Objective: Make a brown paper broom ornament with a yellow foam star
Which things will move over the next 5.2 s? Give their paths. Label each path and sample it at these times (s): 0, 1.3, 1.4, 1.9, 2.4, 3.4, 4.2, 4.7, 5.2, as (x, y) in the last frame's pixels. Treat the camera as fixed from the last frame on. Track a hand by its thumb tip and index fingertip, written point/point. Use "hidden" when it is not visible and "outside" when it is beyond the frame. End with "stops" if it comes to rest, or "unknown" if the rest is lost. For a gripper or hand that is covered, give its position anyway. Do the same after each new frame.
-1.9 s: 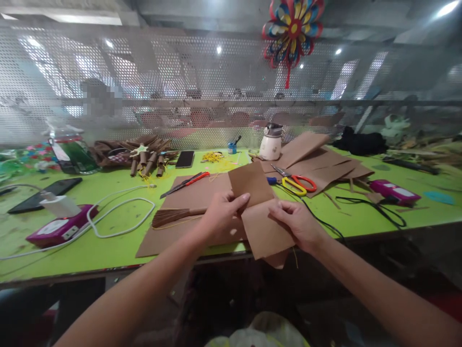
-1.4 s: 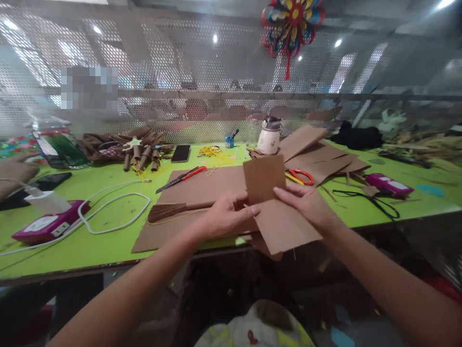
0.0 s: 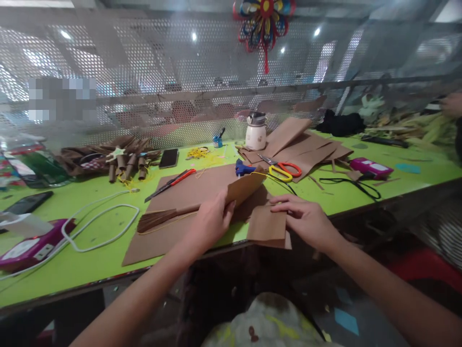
folded brown paper piece: (269, 227) (252, 201) (251, 200) (248, 200) (254, 203) (258, 212) hidden hidden hidden
large brown paper sheet: (202, 195) (214, 197) (215, 196) (215, 195) (213, 196) (216, 192) (202, 195) (201, 194) (198, 193)
left hand: (234, 205)/(232, 201) (225, 187)/(226, 184) (223, 186)/(225, 182) (220, 184)/(220, 181) (221, 186)/(221, 183) (229, 192)/(229, 187) (230, 202)/(231, 206) stops
right hand: (279, 212)/(270, 212) (268, 211)/(266, 214) (267, 209)/(264, 213) (262, 211)/(261, 212) (274, 216)/(269, 221) (260, 192)/(262, 195) (280, 202)/(276, 202) (266, 208)/(263, 210) (264, 209)/(262, 209)

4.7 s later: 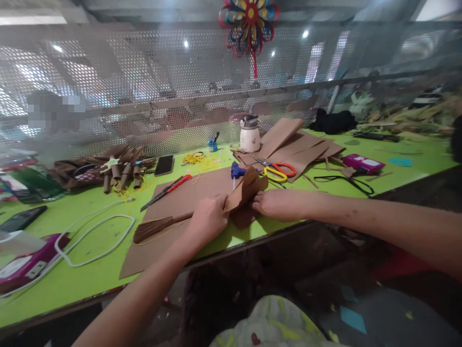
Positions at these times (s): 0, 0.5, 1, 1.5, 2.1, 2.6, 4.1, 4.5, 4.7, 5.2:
small brown paper strip: hidden hidden hidden (314, 176) (202, 196) (205, 232) (202, 242) (204, 243) (205, 243) (206, 249)
brown paper broom with yellow string: (175, 220) (175, 220) (175, 220) (175, 220) (186, 216) (190, 221) (190, 229) stops
left hand: (229, 207)/(229, 210) (229, 207)/(227, 210) (225, 217)/(231, 213) (250, 246)/(243, 231) (188, 216)/(189, 211) (187, 224)/(185, 228) (182, 234)/(182, 240) (183, 234)/(181, 240) (185, 233)/(182, 237) (185, 234)/(186, 235)
right hand: (262, 211)/(260, 212) (261, 211)/(258, 212) (272, 220)/(263, 221) (316, 184)/(331, 197) (211, 183)/(210, 183) (208, 223)/(200, 230) (222, 230)/(217, 232) (221, 224)/(207, 211) (216, 219)/(202, 215) (223, 219)/(207, 209)

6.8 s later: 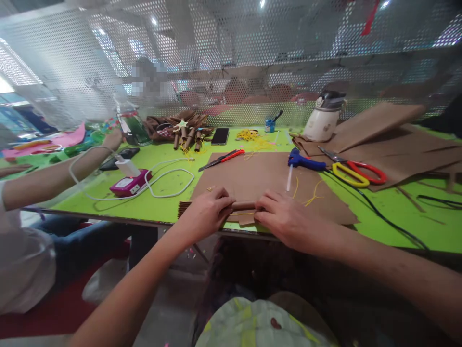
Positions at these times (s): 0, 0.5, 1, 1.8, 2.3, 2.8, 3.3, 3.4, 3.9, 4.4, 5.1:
small brown paper strip: (246, 218) (245, 218) (244, 214) (245, 204) (247, 204) (248, 207) (245, 207) (244, 206) (244, 205) (248, 206) (248, 203)
left hand: (232, 208)/(235, 209) (233, 210)/(237, 207) (233, 212)/(237, 208) (238, 213)/(235, 212) (238, 210)/(243, 200) (237, 210)/(241, 205) (240, 208)/(239, 207) (239, 208)/(237, 206) (242, 206)/(235, 209) (245, 209)/(247, 205) (247, 203)/(248, 202)
right hand: (265, 220)/(261, 223) (259, 224)/(256, 228) (254, 207)/(255, 214) (252, 195)/(252, 199) (254, 198)/(254, 201) (257, 194)/(255, 195) (253, 209)/(251, 206) (253, 209)/(252, 206) (252, 205)/(253, 208) (251, 206)/(252, 207) (255, 201)/(255, 203)

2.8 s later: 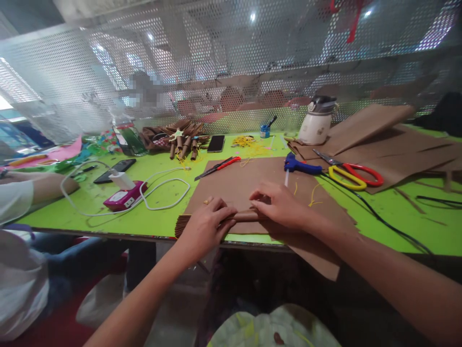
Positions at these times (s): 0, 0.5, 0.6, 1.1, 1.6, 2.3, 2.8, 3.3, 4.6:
small brown paper strip: (245, 216) (243, 216) (242, 216) (242, 214) (246, 215) (246, 212) (244, 208) (243, 202) (243, 194)
brown paper broom with yellow string: (240, 217) (240, 217) (240, 217) (240, 216) (243, 216) (243, 213) (241, 209) (241, 203) (241, 194)
left hand: (234, 220)/(238, 215) (237, 219)/(236, 216) (236, 218)/(235, 216) (239, 217)/(232, 220) (242, 220)/(244, 215) (243, 213)/(245, 212) (238, 213)/(238, 211) (239, 204)/(238, 205) (236, 194)/(233, 197)
right hand: (254, 203)/(252, 204) (250, 218)/(248, 215) (251, 219)/(249, 215) (249, 215)/(251, 218) (248, 216)/(249, 217) (252, 211)/(252, 212) (252, 205)/(252, 209) (250, 202)/(250, 206) (250, 196)/(249, 198)

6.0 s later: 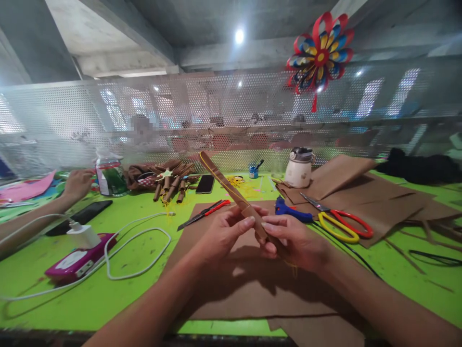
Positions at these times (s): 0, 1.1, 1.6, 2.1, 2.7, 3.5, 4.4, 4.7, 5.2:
small brown paper strip: (250, 215) (246, 209) (244, 208) (241, 206) (243, 213) (248, 216) stops
left hand: (257, 223)/(263, 215) (250, 215)/(254, 224) (250, 217)/(256, 219) (254, 220)/(258, 224) (250, 215)/(253, 215) (255, 220)/(258, 217) stops
right hand: (265, 229)/(259, 235) (254, 230)/(249, 242) (252, 230)/(249, 252) (249, 229)/(247, 250) (249, 236)/(246, 245) (258, 227)/(253, 245) (251, 236)/(243, 236) (250, 234)/(247, 240) (250, 233)/(251, 241)

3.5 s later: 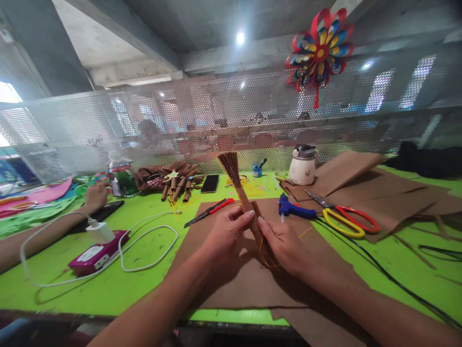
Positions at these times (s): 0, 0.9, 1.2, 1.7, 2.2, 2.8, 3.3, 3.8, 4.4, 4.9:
small brown paper strip: (250, 211) (248, 209) (249, 210) (249, 208) (240, 206) (241, 212) (243, 216) stops
brown paper broom with yellow string: (248, 207) (246, 207) (247, 207) (247, 207) (237, 204) (240, 209) (241, 213) stops
blue hot glue gun: (291, 208) (291, 208) (291, 208) (291, 208) (291, 208) (285, 205) (291, 196) (290, 199) (290, 199) (290, 203)
left hand: (256, 214)/(259, 212) (257, 212)/(257, 211) (253, 212)/(256, 210) (256, 213)/(257, 211) (243, 209)/(244, 208) (245, 210)/(247, 212) (248, 213)/(247, 214) (249, 212)/(251, 212) stops
right hand: (259, 221)/(255, 239) (253, 230)/(246, 231) (252, 228)/(249, 234) (252, 227)/(253, 235) (281, 194)/(282, 200) (294, 211)/(289, 204) (293, 198)/(290, 215) (292, 205)/(292, 226) (292, 203)/(293, 225) (292, 206)/(297, 229)

